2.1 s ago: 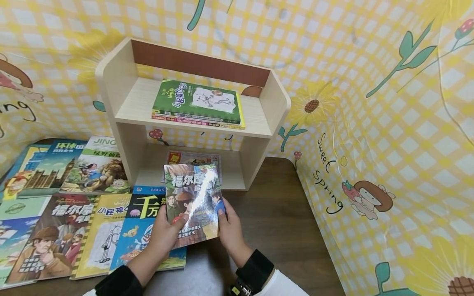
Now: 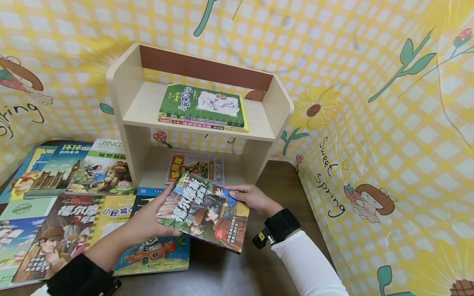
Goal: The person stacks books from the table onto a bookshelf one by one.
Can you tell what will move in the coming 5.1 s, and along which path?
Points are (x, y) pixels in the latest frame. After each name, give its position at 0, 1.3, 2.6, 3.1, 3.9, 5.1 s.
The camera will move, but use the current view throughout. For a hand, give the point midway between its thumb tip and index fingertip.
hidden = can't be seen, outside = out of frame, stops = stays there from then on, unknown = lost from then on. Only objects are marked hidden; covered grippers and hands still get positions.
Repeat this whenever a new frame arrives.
glossy detective comic book: (204, 211) (192, 191) (195, 185) (195, 181) (196, 173) (194, 167)
left hand: (173, 202) (162, 194) (166, 191) (167, 189) (172, 183) (172, 176)
right hand: (221, 189) (215, 195) (209, 189) (209, 187) (210, 183) (210, 176)

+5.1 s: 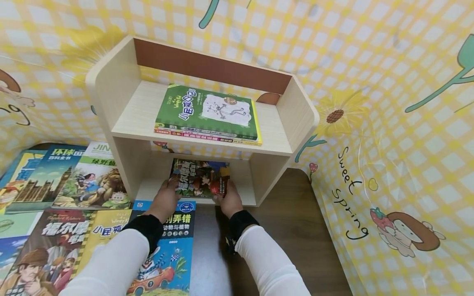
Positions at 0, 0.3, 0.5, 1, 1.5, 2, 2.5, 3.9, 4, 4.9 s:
blue book with cartoon rabbit: (164, 248) (164, 248) (164, 248) (164, 248) (164, 248) (164, 248) (158, 248) (185, 245) (185, 243) (177, 241)
left hand: (173, 186) (171, 185) (168, 187) (156, 193) (129, 226) (134, 243) (131, 245) (157, 236) (156, 234) (145, 231)
right hand: (214, 186) (213, 186) (213, 187) (217, 195) (217, 223) (216, 245) (219, 252) (204, 242) (206, 242) (211, 232)

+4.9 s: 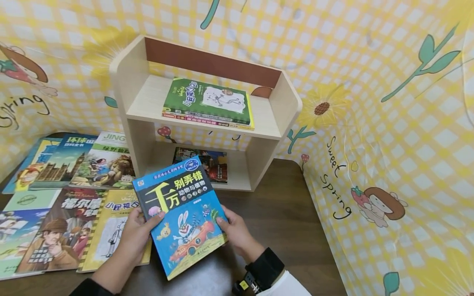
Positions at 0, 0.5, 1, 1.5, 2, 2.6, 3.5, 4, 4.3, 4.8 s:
blue book with cartoon rabbit: (180, 215) (187, 231) (193, 231) (196, 229) (196, 216) (194, 191) (195, 169) (201, 146) (203, 134) (203, 125)
left hand: (152, 205) (143, 209) (150, 217) (152, 218) (152, 211) (145, 198) (142, 180) (149, 154) (154, 141) (155, 129)
right hand: (210, 208) (216, 215) (220, 210) (224, 206) (235, 188) (237, 181) (240, 185) (245, 165) (243, 154) (243, 143)

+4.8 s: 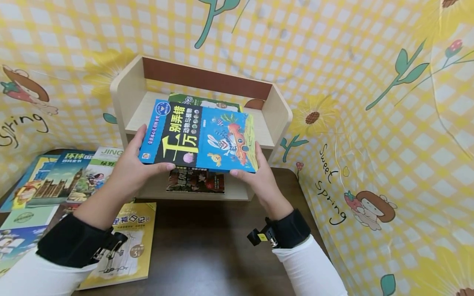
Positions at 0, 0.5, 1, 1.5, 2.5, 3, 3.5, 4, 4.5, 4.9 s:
blue book with cartoon rabbit: (199, 136) (197, 126) (198, 119) (199, 113) (200, 108) stops
left hand: (153, 141) (153, 131) (156, 123) (158, 119) (164, 111) (164, 110) (164, 108) (162, 109) (152, 117) (119, 157)
right hand: (238, 152) (235, 141) (234, 133) (232, 129) (231, 123) (230, 120) (230, 119) (229, 120) (234, 146) (229, 185)

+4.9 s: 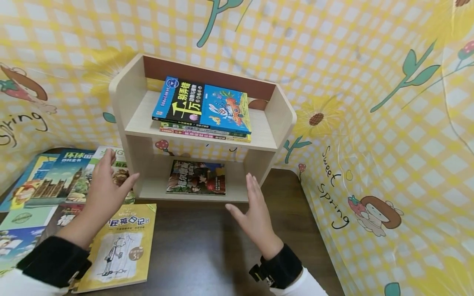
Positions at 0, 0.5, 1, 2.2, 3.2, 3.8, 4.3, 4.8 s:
yellow Wimpy Kid diary book: (120, 246) (120, 246) (120, 246) (119, 248) (182, 233) (186, 225) (193, 233) (203, 239)
left hand: (119, 159) (97, 208) (97, 235) (98, 239) (164, 227) (168, 223) (159, 215) (167, 220)
right hand: (230, 188) (214, 218) (203, 234) (210, 234) (195, 222) (200, 219) (208, 220) (216, 221)

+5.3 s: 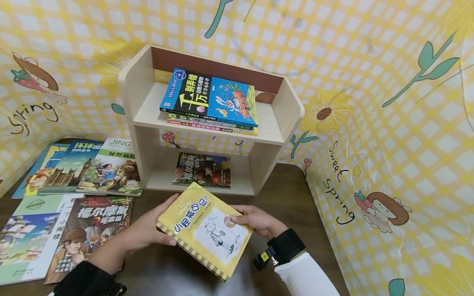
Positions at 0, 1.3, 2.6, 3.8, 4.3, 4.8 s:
yellow Wimpy Kid diary book: (206, 229) (195, 196) (198, 189) (202, 180) (203, 173) (204, 170)
left hand: (171, 214) (160, 196) (172, 192) (175, 185) (175, 181) (173, 177)
right hand: (219, 212) (224, 193) (215, 194) (219, 189) (221, 183) (222, 180)

